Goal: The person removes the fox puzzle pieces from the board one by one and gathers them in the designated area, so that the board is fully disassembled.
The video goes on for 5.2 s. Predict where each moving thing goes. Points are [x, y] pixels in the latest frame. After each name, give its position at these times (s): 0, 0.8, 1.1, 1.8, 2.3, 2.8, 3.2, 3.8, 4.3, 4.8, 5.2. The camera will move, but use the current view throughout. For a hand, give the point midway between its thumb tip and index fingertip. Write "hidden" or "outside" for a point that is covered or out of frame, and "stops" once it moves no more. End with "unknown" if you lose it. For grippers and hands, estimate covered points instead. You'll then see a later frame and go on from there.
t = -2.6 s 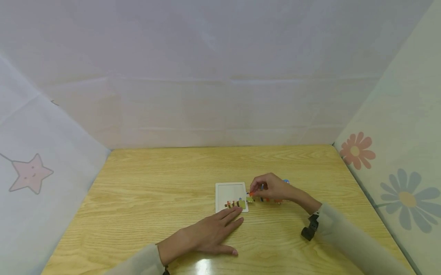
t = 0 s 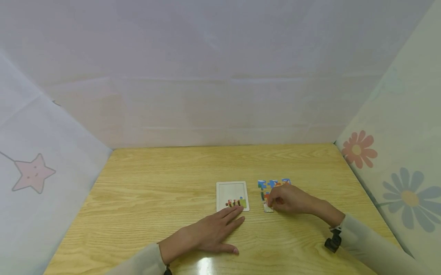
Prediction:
right hand: [266, 206] [267, 206] [263, 204] [245, 195] [232, 196] [227, 198] [226, 200] [226, 201] [227, 202] [227, 201] [230, 198]

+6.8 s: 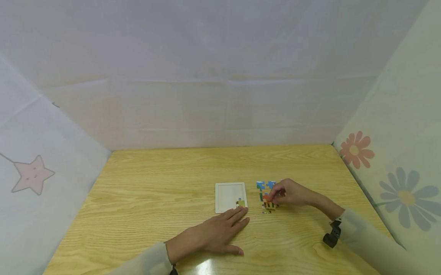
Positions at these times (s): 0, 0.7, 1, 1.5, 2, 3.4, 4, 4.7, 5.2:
right hand: [265, 203] [274, 207] [275, 207] [275, 206] [275, 206] [240, 197] [235, 200] stops

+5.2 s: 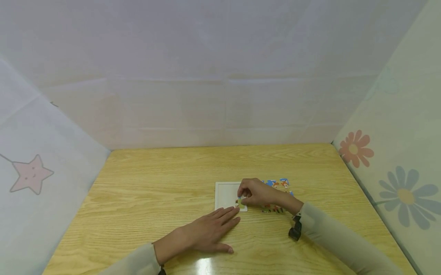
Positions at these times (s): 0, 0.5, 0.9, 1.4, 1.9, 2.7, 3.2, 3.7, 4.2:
green corner puzzle piece: [240, 202] [239, 202] [242, 202] [251, 200] [265, 202] [287, 206] [293, 208] stops
right hand: [234, 200] [233, 201] [235, 200] [244, 197] [259, 200] [281, 203] [286, 205] stops

